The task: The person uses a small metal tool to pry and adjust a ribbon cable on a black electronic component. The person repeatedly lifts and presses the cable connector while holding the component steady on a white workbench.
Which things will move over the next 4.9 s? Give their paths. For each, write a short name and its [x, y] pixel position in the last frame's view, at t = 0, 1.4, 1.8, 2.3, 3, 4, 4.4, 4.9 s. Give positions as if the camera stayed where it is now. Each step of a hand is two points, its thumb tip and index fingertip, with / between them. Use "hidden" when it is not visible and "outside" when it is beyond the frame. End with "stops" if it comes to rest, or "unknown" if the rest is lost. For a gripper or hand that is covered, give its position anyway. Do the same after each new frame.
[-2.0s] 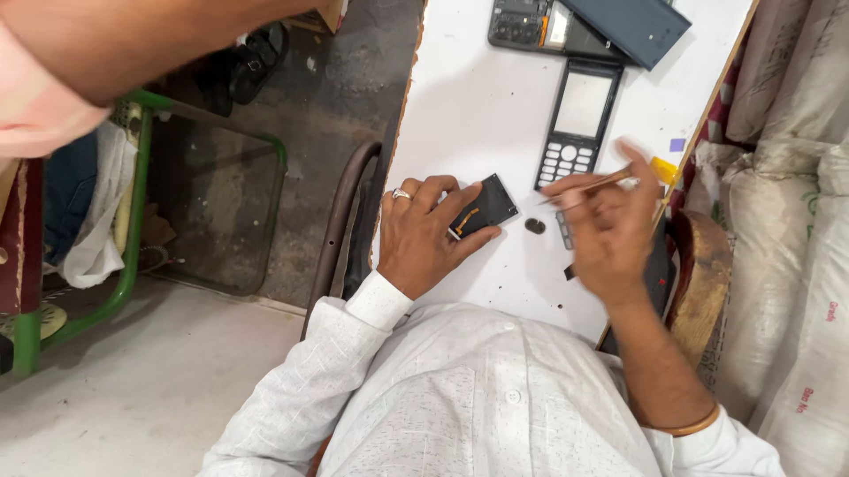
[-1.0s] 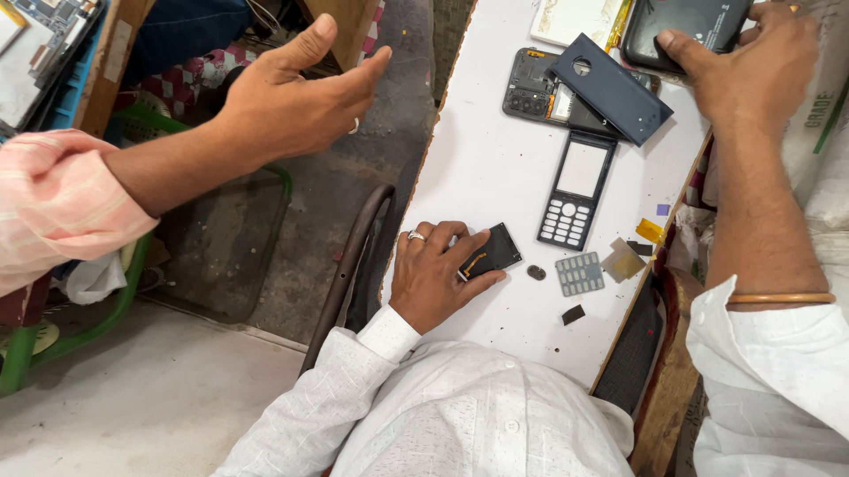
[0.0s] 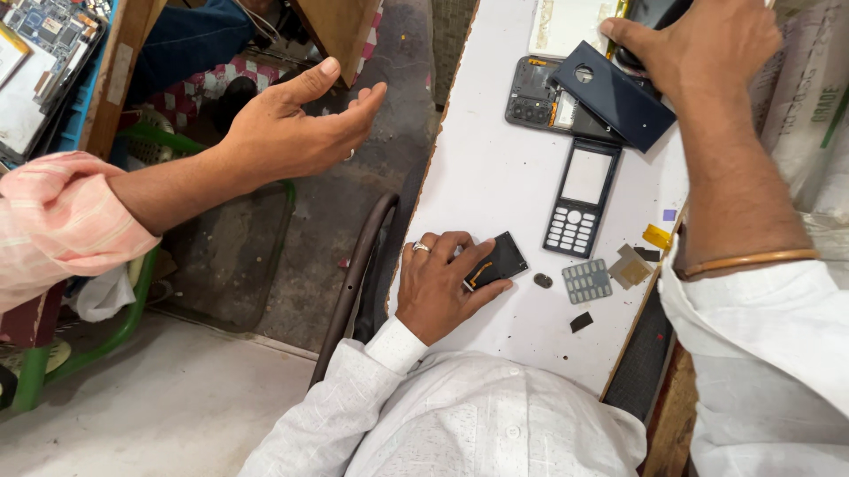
copper-coloured precision screwdriver: hidden hidden [476, 139] [412, 130] hidden [613, 303] [641, 294] [584, 266]
black tablet back cover: [653, 20] [633, 41] [407, 97] [265, 82] hidden hidden hidden hidden
left hand: [508, 288]/[487, 247] [498, 289]/[481, 245] [505, 273]/[490, 229] [506, 274]/[488, 231] [513, 282]/[493, 234] [574, 190]/[549, 86] [567, 207]/[555, 163] [512, 287]/[501, 244]
right hand: [617, 26]/outside [639, 29]/outside [436, 194]/[449, 80] [375, 198]/[374, 80] [537, 474]/outside [621, 304]/[630, 255] [659, 294]/[680, 259] [587, 267]/[600, 231]

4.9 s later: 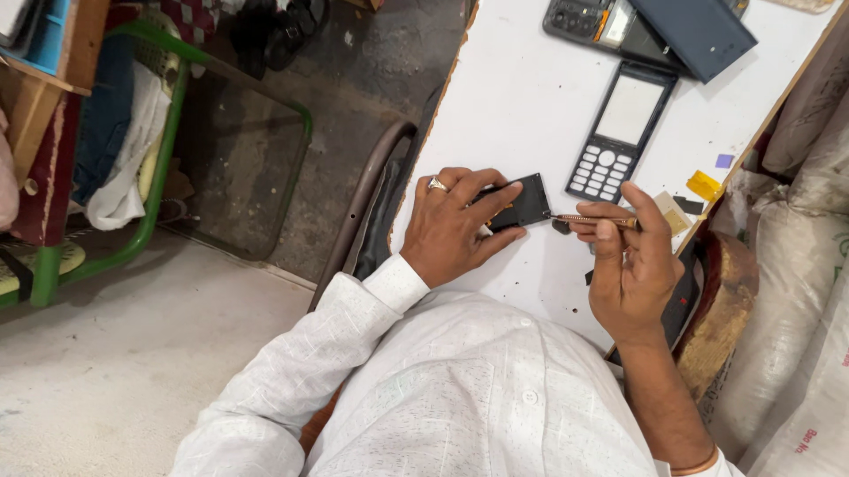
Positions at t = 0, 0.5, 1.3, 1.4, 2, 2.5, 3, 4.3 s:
copper-coloured precision screwdriver: [600, 221] [597, 226] [597, 228] [597, 227] [597, 228] [595, 227] [581, 228] [609, 216]
right hand: [602, 223]/[623, 185] [601, 228]/[622, 193] [600, 230]/[621, 198] [601, 229]/[619, 197] [599, 231]/[617, 199] [598, 229]/[616, 196] [561, 227]/[583, 202] [580, 214]/[603, 179]

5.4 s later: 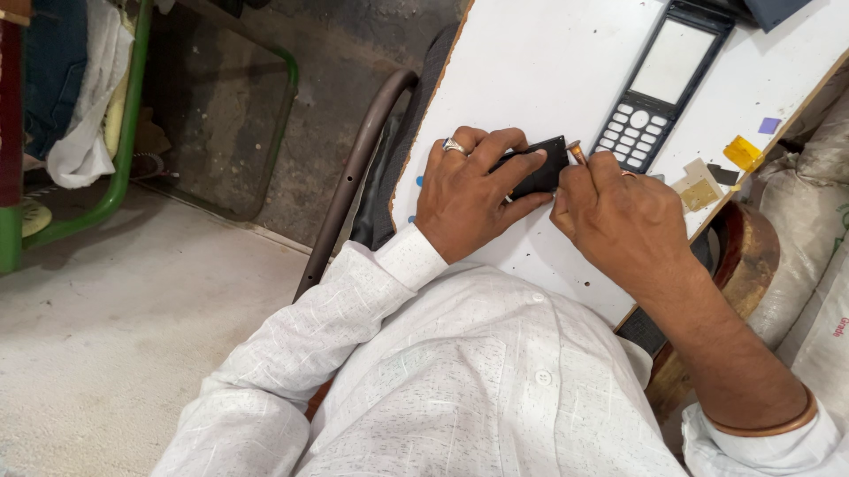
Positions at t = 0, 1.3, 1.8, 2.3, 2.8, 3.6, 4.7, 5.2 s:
copper-coloured precision screwdriver: [580, 158] [626, 185] [656, 198] [630, 168] [608, 134] [600, 149] [599, 148] [582, 145]
black phone body with ribbon cable and screen: [523, 172] [528, 171] [529, 172] [520, 176] [511, 184] [509, 186] [517, 179] [515, 179]
left hand: [543, 202]/[537, 159] [547, 205]/[538, 156] [540, 210]/[541, 151] [528, 211]/[526, 149] [517, 221]/[520, 157] [518, 224]/[519, 160] [526, 216]/[530, 151] [523, 217]/[526, 152]
right hand: [564, 186]/[585, 187] [593, 200]/[601, 190] [630, 189]/[617, 177] [625, 170]/[688, 123] [607, 134]/[650, 102] [599, 151]/[635, 125] [587, 151]/[622, 118] [569, 148]/[599, 111]

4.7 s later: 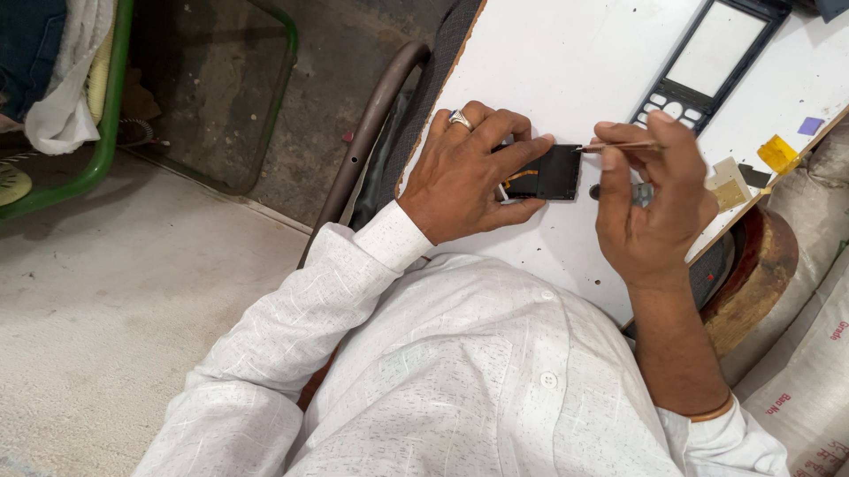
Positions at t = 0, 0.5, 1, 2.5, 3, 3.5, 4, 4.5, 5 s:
copper-coloured precision screwdriver: [624, 146] [606, 142] [609, 139] [615, 141] [624, 136] stops
left hand: [535, 211]/[546, 143] [533, 212]/[541, 144] [537, 214]/[544, 144] [534, 216]/[530, 144] [531, 209]/[526, 142] stops
right hand: [609, 148]/[654, 115] [590, 143]/[630, 107] [586, 143]/[628, 109] [582, 147]/[640, 105] [596, 140]/[658, 100] [587, 141]/[659, 104] [590, 142]/[655, 102] stops

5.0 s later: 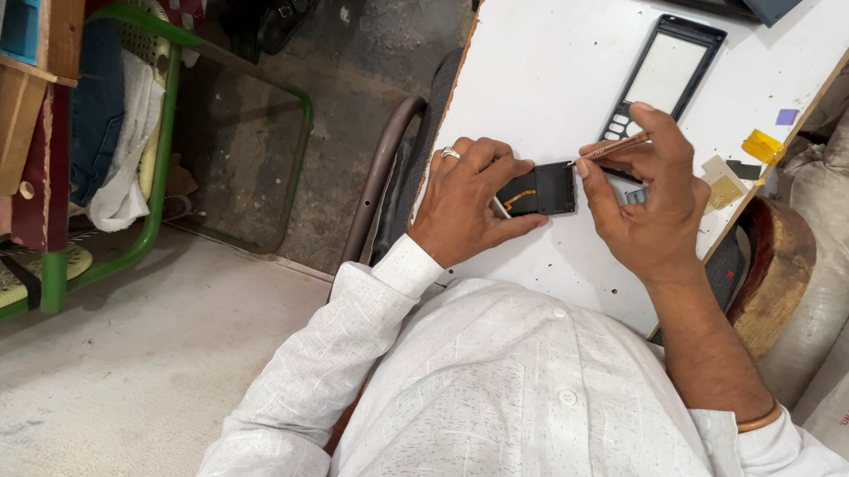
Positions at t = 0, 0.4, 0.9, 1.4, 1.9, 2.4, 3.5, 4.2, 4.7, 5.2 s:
copper-coloured precision screwdriver: [614, 148] [599, 151] [581, 154] [579, 157] [615, 143] [669, 130] [609, 131] [610, 133] [597, 141] [594, 144]
left hand: [541, 227]/[526, 170] [537, 227]/[525, 170] [538, 226]/[526, 169] [539, 228]/[525, 170] [541, 226]/[529, 168] [536, 224]/[539, 164] [543, 221]/[549, 159] stops
right hand: [585, 159]/[636, 116] [568, 172]/[585, 140] [566, 171]/[580, 126] [568, 171]/[579, 126] [592, 158]/[636, 104] [639, 150]/[720, 84] [582, 152]/[631, 85] [587, 151]/[633, 87] [578, 156]/[612, 107] [576, 159]/[611, 114]

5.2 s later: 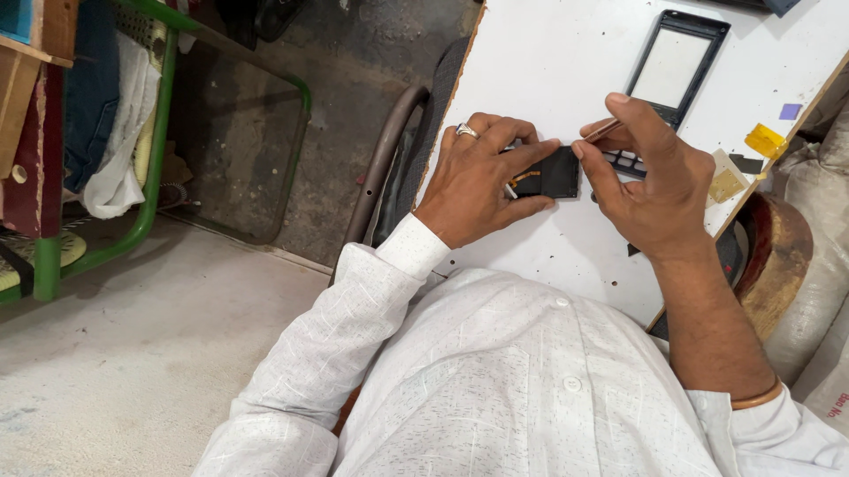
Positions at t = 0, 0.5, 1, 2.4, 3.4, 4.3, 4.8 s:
copper-coloured precision screwdriver: [598, 133] [605, 130] [634, 110] [568, 99] [621, 158] [742, 210] [697, 231]
left hand: [548, 214]/[553, 148] [548, 214]/[553, 148] [548, 211]/[553, 146] [552, 208]/[536, 90] [546, 204]/[556, 104] unknown
right hand: [580, 147]/[617, 101] [578, 142]/[623, 92] [610, 131]/[638, 91] [582, 140]/[593, 139] [616, 195]/[632, 187] [694, 240]/[704, 230] [650, 263]/[658, 254]

